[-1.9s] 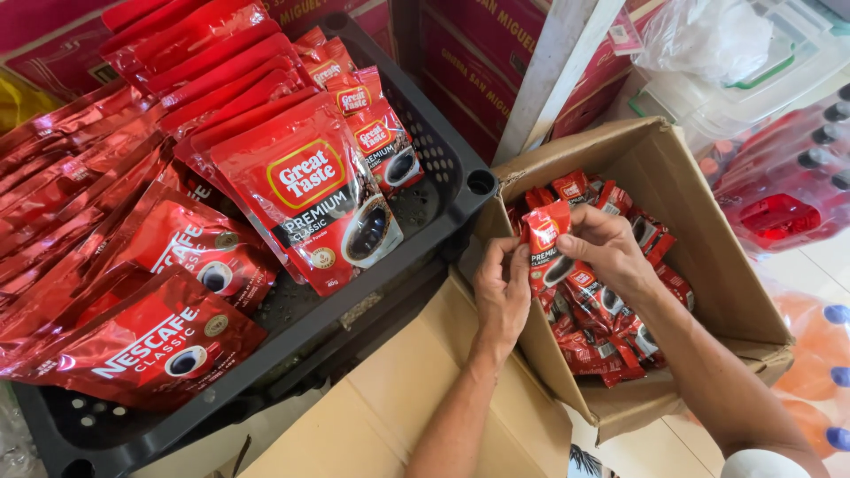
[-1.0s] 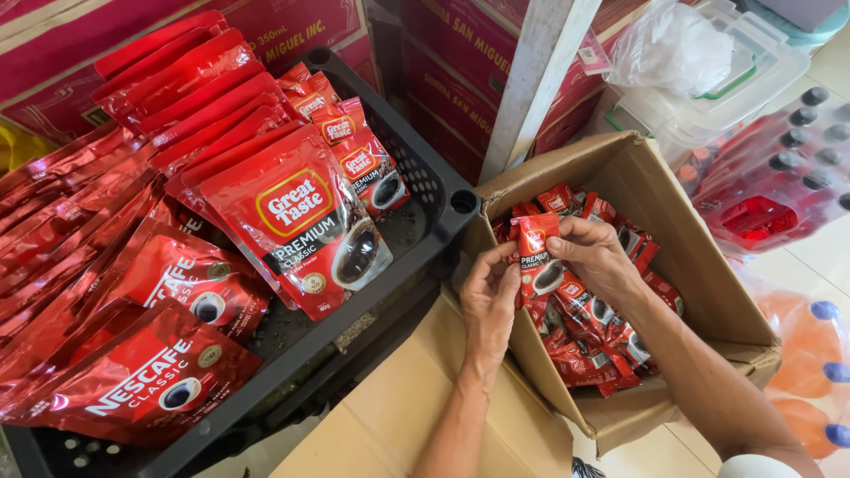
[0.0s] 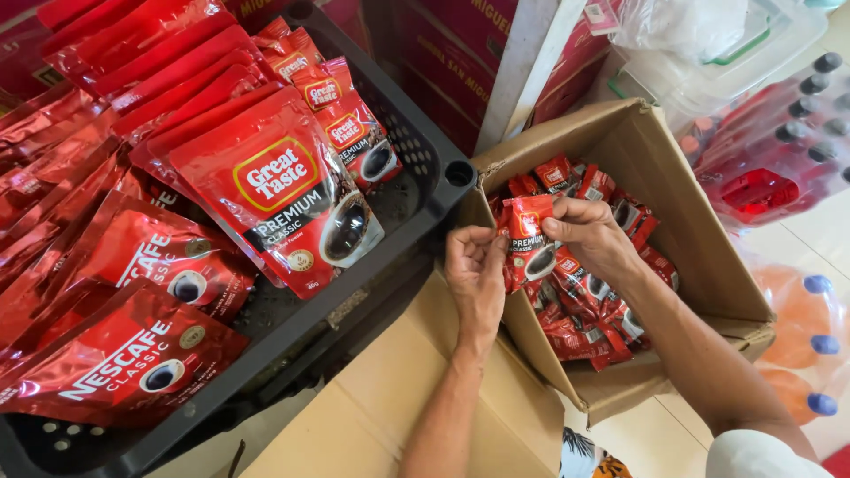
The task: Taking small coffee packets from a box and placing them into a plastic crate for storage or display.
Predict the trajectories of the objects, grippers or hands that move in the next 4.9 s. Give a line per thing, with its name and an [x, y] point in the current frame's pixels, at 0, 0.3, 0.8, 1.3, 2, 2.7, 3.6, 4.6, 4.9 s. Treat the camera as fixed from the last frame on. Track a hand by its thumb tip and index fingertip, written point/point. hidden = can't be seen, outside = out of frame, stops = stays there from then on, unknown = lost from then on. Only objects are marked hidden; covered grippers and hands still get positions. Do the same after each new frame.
bunch of small red Great Taste coffee packets: [530, 240] [531, 240] [532, 247] [466, 165] [343, 166] [350, 151] [342, 148] [391, 190] [391, 190]
left hand: [501, 239]/[489, 233] [502, 240]/[506, 231] [522, 259]/[509, 237] [376, 252]/[354, 227] [365, 198]/[372, 180] [380, 182]/[387, 166] [389, 182]/[387, 168] [545, 232]/[538, 194] [534, 225]/[518, 182]
right hand: [550, 222]/[551, 226] [551, 225]/[549, 227] [564, 234]/[567, 200] [520, 121]/[514, 110] [349, 144]/[343, 133] [501, 124]/[496, 113] [552, 196]/[560, 169] [570, 191]/[570, 154] [565, 193]/[566, 158]

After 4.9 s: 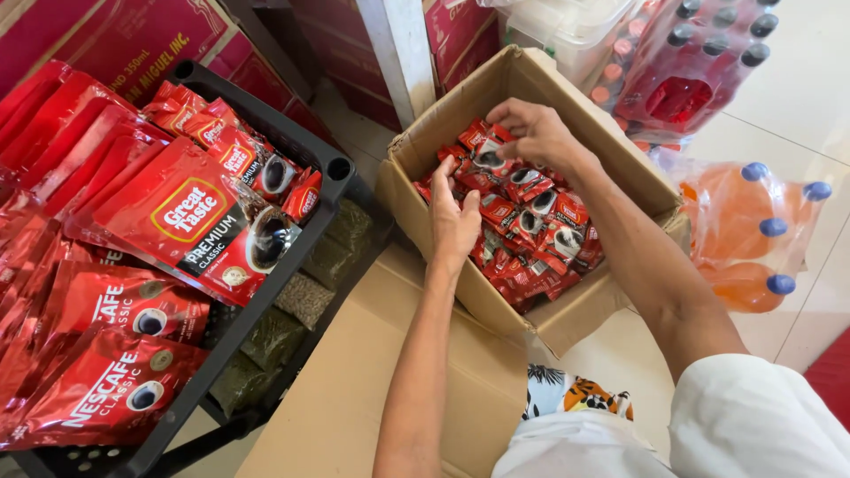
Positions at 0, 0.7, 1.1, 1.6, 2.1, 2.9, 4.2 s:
bunch of small red Great Taste coffee packets: [481, 154] [465, 180] [472, 182] [465, 166] [481, 184] [484, 174] [468, 166]
left hand: [477, 192]/[450, 156] [489, 184]/[437, 153] [481, 188]/[444, 155] [470, 182]/[448, 180] [465, 183]/[462, 186] [491, 189]/[470, 176] [407, 204]/[397, 189]
right hand: [501, 154]/[493, 121] [493, 163]/[487, 156] [490, 163]/[493, 163] [478, 150]/[478, 136] [485, 158]/[485, 156] [490, 153]/[490, 148] [480, 165]/[469, 124]

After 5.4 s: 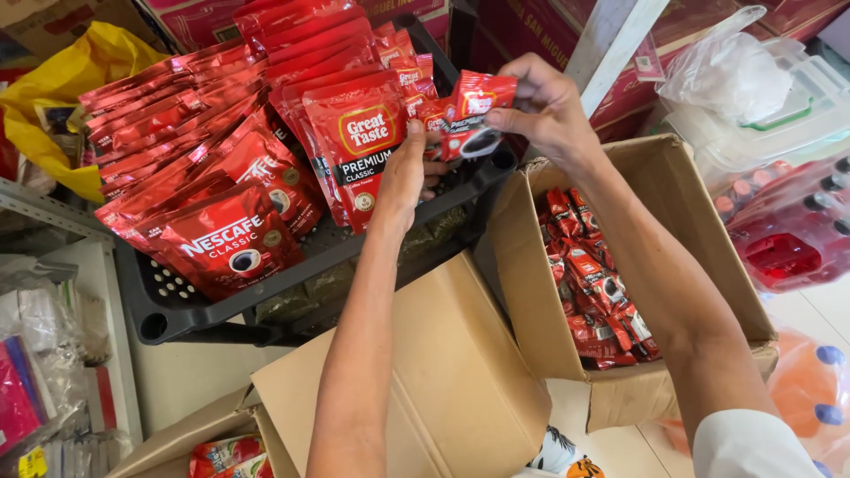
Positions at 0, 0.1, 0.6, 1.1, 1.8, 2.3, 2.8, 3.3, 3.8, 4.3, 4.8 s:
bunch of small red Great Taste coffee packets: [430, 122] [428, 123] [439, 115] [436, 124] [436, 124] [436, 124] [436, 124] [417, 111] [420, 112] [430, 129] [430, 129]
bunch of small red Great Taste coffee packets: [474, 116] [466, 130] [447, 146] [446, 151] [449, 158] [444, 158] [441, 153] [440, 149] [443, 151] [442, 141] [456, 146]
left hand: [412, 124]/[439, 138] [410, 125]/[435, 137] [455, 159]/[427, 141] [444, 174]/[422, 144] [446, 178]/[422, 150] [442, 180]/[418, 155] [440, 178]/[411, 149] [444, 179]/[412, 146] [442, 177]/[412, 148] [454, 168]/[447, 166] [464, 160]/[456, 164]
right hand: [488, 117]/[495, 87] [479, 125]/[484, 98] [460, 154]/[462, 125] [456, 168]/[454, 128] [436, 90]/[429, 80] [437, 87]/[430, 83] [440, 95]/[439, 72] [458, 161]/[443, 120] [454, 165]/[447, 128] [477, 161]/[471, 120] [601, 211]/[599, 205]

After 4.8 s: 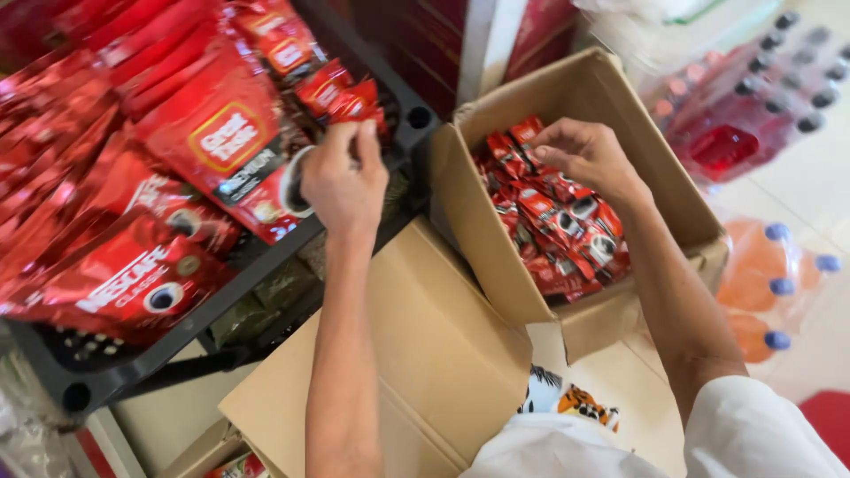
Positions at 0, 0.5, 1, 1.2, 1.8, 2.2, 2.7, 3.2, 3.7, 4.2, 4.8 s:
bunch of small red Great Taste coffee packets: [359, 114] [387, 139] stops
left hand: [374, 128]/[367, 133] [547, 197]/[519, 178] [516, 190]/[492, 190] [521, 191]/[495, 191] [530, 192]/[523, 180] [533, 198]/[521, 184] [546, 199]/[521, 184] [547, 212]/[527, 183] [544, 206]/[531, 190] [537, 204]/[533, 199] [527, 199]/[534, 211]
right hand: [540, 150]/[536, 143] [556, 181]/[556, 176] [541, 236]/[540, 209] [540, 222]/[539, 188] [538, 215]/[523, 182] [542, 209]/[527, 184] [538, 197]/[536, 191] [541, 192]/[544, 197] [546, 189]/[544, 199] [547, 189]/[549, 200] [538, 200]/[531, 193]

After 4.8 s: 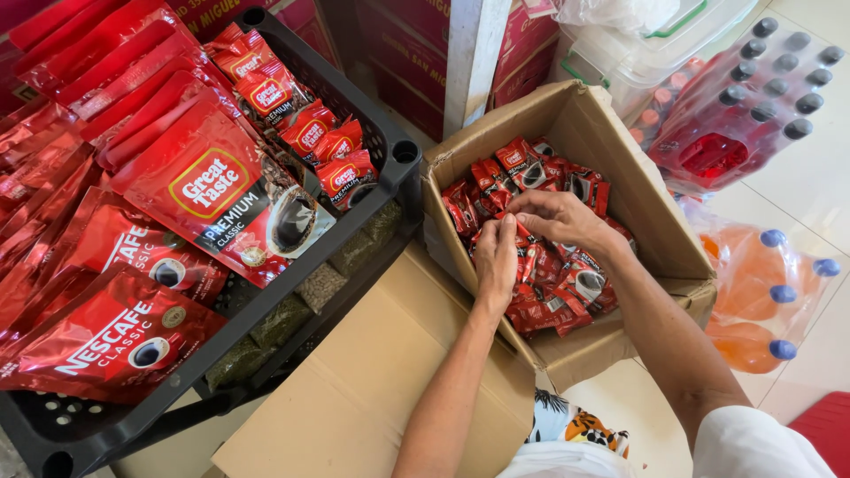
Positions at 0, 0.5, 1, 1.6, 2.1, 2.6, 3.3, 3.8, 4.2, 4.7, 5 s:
left hand: [508, 217]/[516, 227] [505, 224]/[513, 233] [506, 221]/[513, 237] [506, 222]/[518, 233] [502, 219]/[513, 230] [507, 219]/[520, 222] [525, 225]/[526, 214] [529, 227]/[523, 218] [529, 221]/[524, 209] [522, 220]/[521, 217] [531, 228]/[525, 220]
right hand: [519, 218]/[512, 210] [519, 225]/[513, 215] [519, 224]/[516, 215] [520, 226]/[521, 220] [518, 220]/[535, 223] [522, 222]/[526, 219] [529, 216]/[534, 215] [531, 216]/[530, 214] [527, 208]/[528, 206] [525, 207]/[529, 209] [524, 208]/[531, 213]

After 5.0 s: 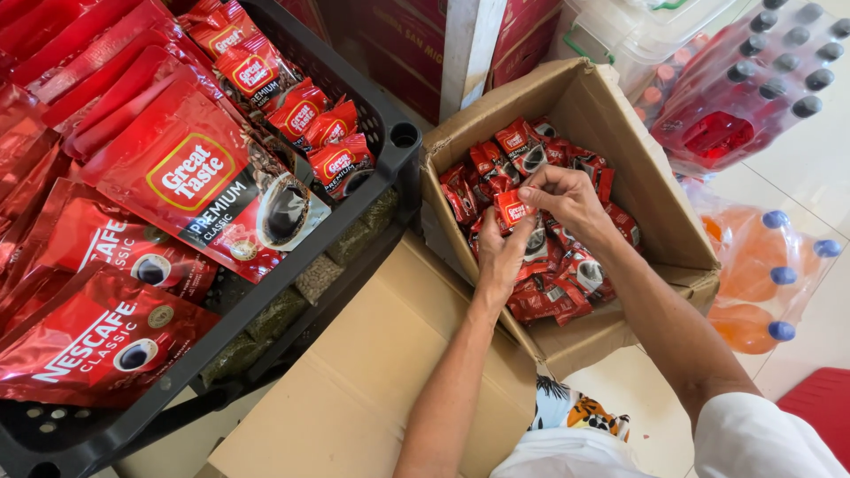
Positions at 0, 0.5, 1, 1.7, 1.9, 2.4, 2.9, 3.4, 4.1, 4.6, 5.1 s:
bunch of small red Great Taste coffee packets: [521, 223] [526, 223] stops
left hand: [528, 214]/[522, 205] [540, 238]/[527, 200] [542, 222]/[515, 197] [555, 236]/[537, 206] [553, 236]/[536, 206] [545, 243]/[536, 206] [535, 210]/[532, 197] [514, 204]/[531, 202] [500, 201]/[521, 198] [506, 201]/[521, 190] [498, 198]/[517, 188]
right hand: [522, 192]/[528, 198] [526, 188]/[532, 194] [521, 194]/[525, 184] [527, 189]/[531, 190] [526, 190]/[531, 190] [528, 189]/[532, 189] [527, 189]/[530, 189] [528, 194]/[528, 182] [536, 181]/[548, 180] [525, 190]/[543, 182] [524, 193]/[534, 194]

